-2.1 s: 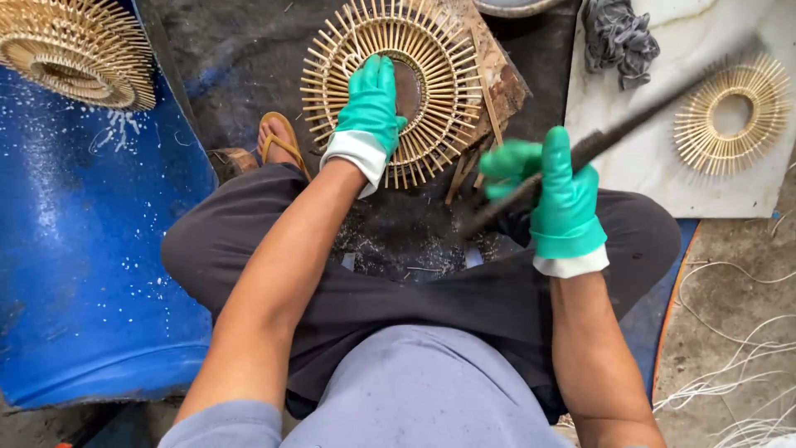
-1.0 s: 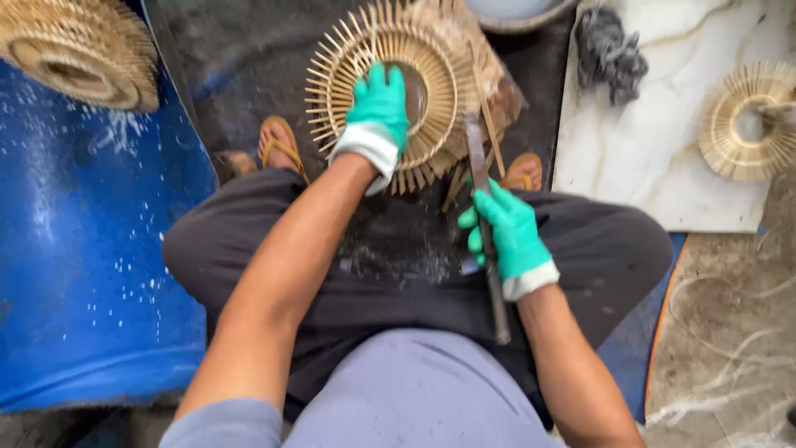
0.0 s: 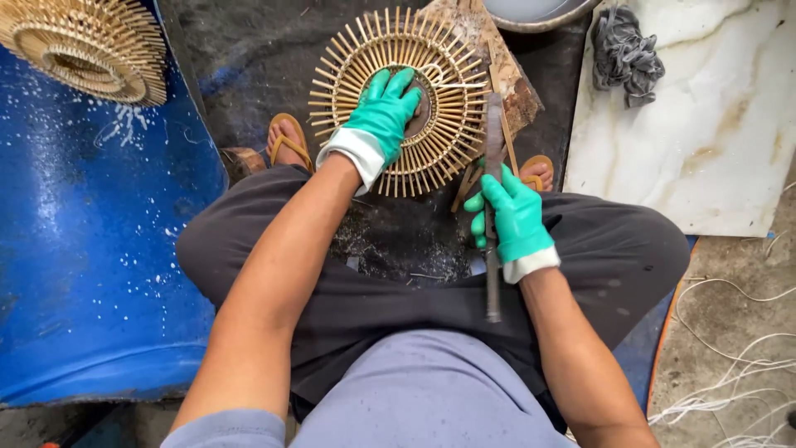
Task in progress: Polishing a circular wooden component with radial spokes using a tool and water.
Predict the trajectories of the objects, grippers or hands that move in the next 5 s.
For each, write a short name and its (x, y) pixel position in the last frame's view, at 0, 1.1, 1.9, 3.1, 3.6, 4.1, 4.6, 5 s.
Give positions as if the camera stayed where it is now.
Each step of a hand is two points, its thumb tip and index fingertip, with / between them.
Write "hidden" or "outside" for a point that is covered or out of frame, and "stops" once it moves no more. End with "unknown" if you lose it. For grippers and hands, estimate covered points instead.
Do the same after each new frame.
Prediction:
long dark metal blade: (494, 208) (475, 24) stops
left hand: (394, 125)/(418, 86) (379, 113)/(358, 82) (343, 93)/(341, 81) (390, 136)/(351, 97) (344, 107)/(340, 93) (350, 98)/(345, 72) (336, 94)/(331, 75) (349, 112)/(343, 113)
right hand: (486, 180)/(480, 167) (414, 67)/(448, 78) outside/(486, 10) (376, 71)/(404, 56) (409, 16)/(420, 18) (430, 78)/(447, 109) outside/(526, 25) outside/(563, 13)

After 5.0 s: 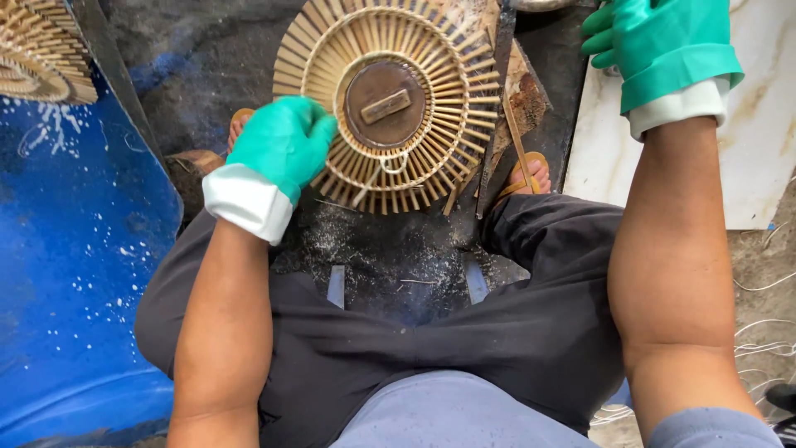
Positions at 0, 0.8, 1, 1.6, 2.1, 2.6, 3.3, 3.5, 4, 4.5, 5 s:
round rattan frame with radial spokes: (386, 102) (373, 129) (376, 123) (381, 133) (389, 129) (388, 135) (390, 130) (396, 136) (394, 123) (392, 126) (395, 132)
left hand: (336, 131)/(326, 129) (393, 143)/(321, 48) (396, 143)/(319, 51) (392, 149)/(321, 55) (380, 153)/(319, 86) (390, 146)/(319, 71) (383, 153)/(312, 85) (388, 155)/(312, 94) (390, 140)/(333, 52) (399, 147)/(329, 47) (404, 157)/(320, 62)
right hand: outside/(605, 15) (409, 53)/(443, 67) (402, 45)/(441, 62) (407, 58)/(446, 58) outside/(486, 19) (398, 48)/(441, 51) (420, 55)/(457, 79) (418, 49)/(457, 67) (487, 1)/(504, 49) (436, 55)/(472, 76) (436, 66)/(475, 93)

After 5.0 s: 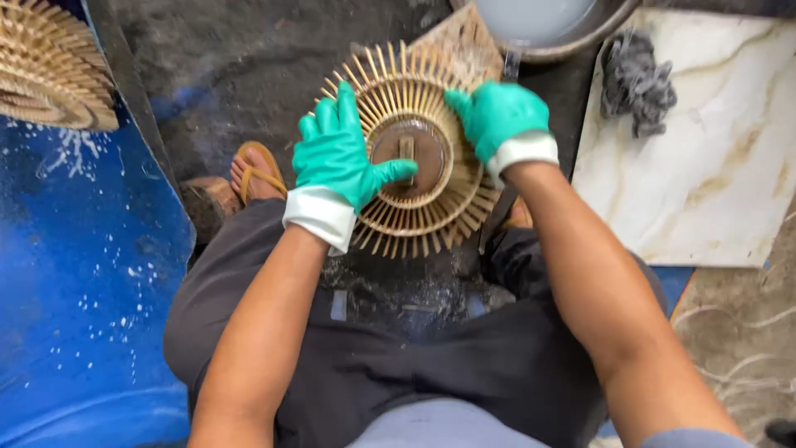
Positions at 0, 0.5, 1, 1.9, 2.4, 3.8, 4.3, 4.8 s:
round rattan frame with radial spokes: (405, 154) (408, 147) (407, 140) (404, 139) (406, 137) (397, 124) (402, 119) (408, 119)
left hand: (413, 178)/(338, 87) (394, 163)/(329, 88) (382, 173)/(321, 103) (379, 162)/(317, 94) (369, 162)/(312, 105) (345, 120)/(361, 77) (359, 116)/(354, 101) (360, 119)/(353, 99)
right hand: (447, 94)/(483, 120) (488, 64)/(502, 115) (488, 40)/(506, 89) (475, 70)/(499, 114) (489, 68)/(510, 111) (423, 153)/(417, 183) (440, 137)/(440, 167) (459, 118)/(466, 152)

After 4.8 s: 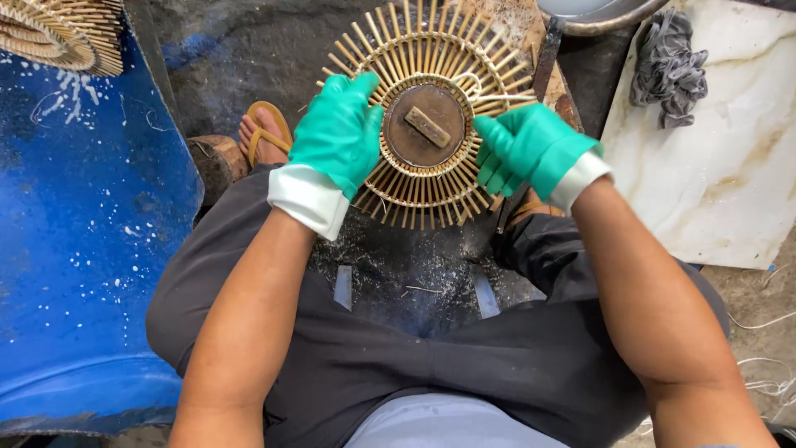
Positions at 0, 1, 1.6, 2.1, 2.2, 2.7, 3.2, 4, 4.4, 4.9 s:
round rattan frame with radial spokes: (427, 118) (423, 105) (419, 108) (421, 104) (420, 111) (422, 110) (438, 110) (415, 104) (418, 98) (419, 98)
long dark metal blade: (541, 85) (541, 85) (544, 147) (656, 171) (629, 172) (628, 159) (675, 163) (608, 143) (640, 304) (565, 320)
long thin bamboo stick: (544, 176) (544, 176) (544, 176) (544, 176) (544, 176) (612, 109) (631, 237) (628, 167) (662, 253) (543, 255)
left hand: (377, 115)/(371, 95) (440, 156)/(420, 81) (431, 153)/(417, 83) (429, 155)/(422, 85) (429, 157)/(422, 84) (433, 154)/(429, 82) (467, 109)/(453, 123) (424, 153)/(413, 80) (429, 143)/(414, 72) (430, 145)/(419, 74)
right hand: (480, 121)/(484, 155) (515, 129)/(529, 140) (516, 146)/(521, 158) (616, 99)/(593, 115) (583, 133)/(570, 136) (590, 120)/(579, 135) (596, 125)/(601, 122) (539, 130)/(550, 135) (565, 209)/(528, 215) (502, 238)/(467, 240)

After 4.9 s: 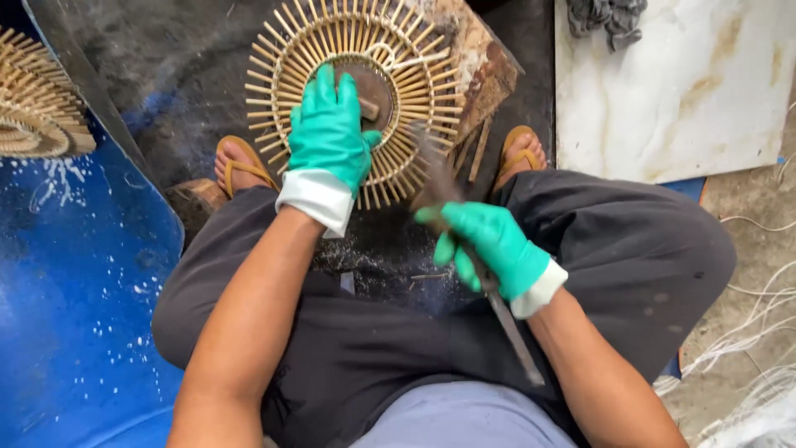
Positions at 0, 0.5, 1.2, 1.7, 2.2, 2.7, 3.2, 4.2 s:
long dark metal blade: (475, 255) (466, 246) (535, 82) (508, 131) (477, 233) (538, 92) (527, 82) (503, 83)
long thin bamboo stick: (442, 199) (448, 190) (524, 85) (461, 97) (442, 191) (520, 92) (515, 80) (497, 92)
left hand: (377, 138)/(345, 77) (378, 139)/(348, 75) (369, 140)/(337, 71) (371, 135)/(339, 68) (368, 136)/(342, 68) (380, 131)/(339, 66) (353, 131)/(354, 73) (376, 133)/(338, 62)
right hand: (455, 206)/(430, 217) (465, 201)/(436, 205) (500, 68)/(517, 76) (491, 89)/(481, 107) (456, 189)/(436, 204) (499, 84)/(515, 89) (491, 76)/(509, 76) (474, 85)/(490, 86)

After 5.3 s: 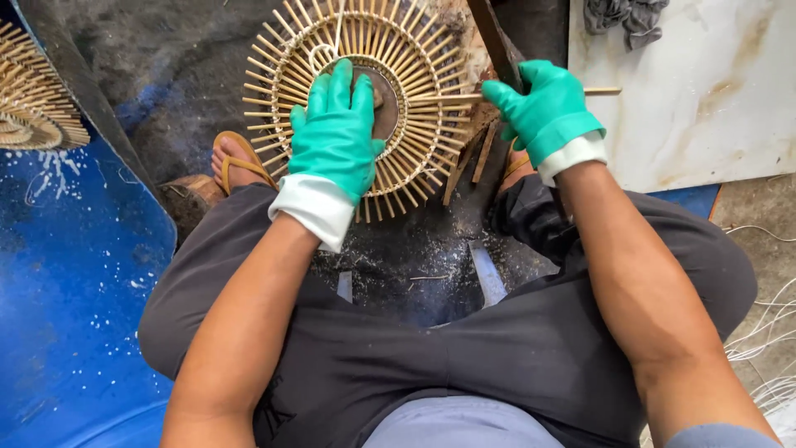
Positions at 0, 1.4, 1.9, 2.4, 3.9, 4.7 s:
long dark metal blade: (516, 85) (587, 157) (604, 90) (516, 83) (525, 80) (529, 82)
long thin bamboo stick: (514, 95) (444, 154) (478, 110) (506, 98) (519, 90) (522, 91)
left hand: (379, 139)/(360, 73) (376, 135)/(353, 73) (365, 130)/(365, 87) (378, 148)/(347, 73) stops
right hand: (488, 83)/(503, 82) (480, 137)/(459, 131) (501, 93)/(496, 82) (477, 88)/(499, 85) (483, 86)/(511, 87) (490, 82)/(517, 88)

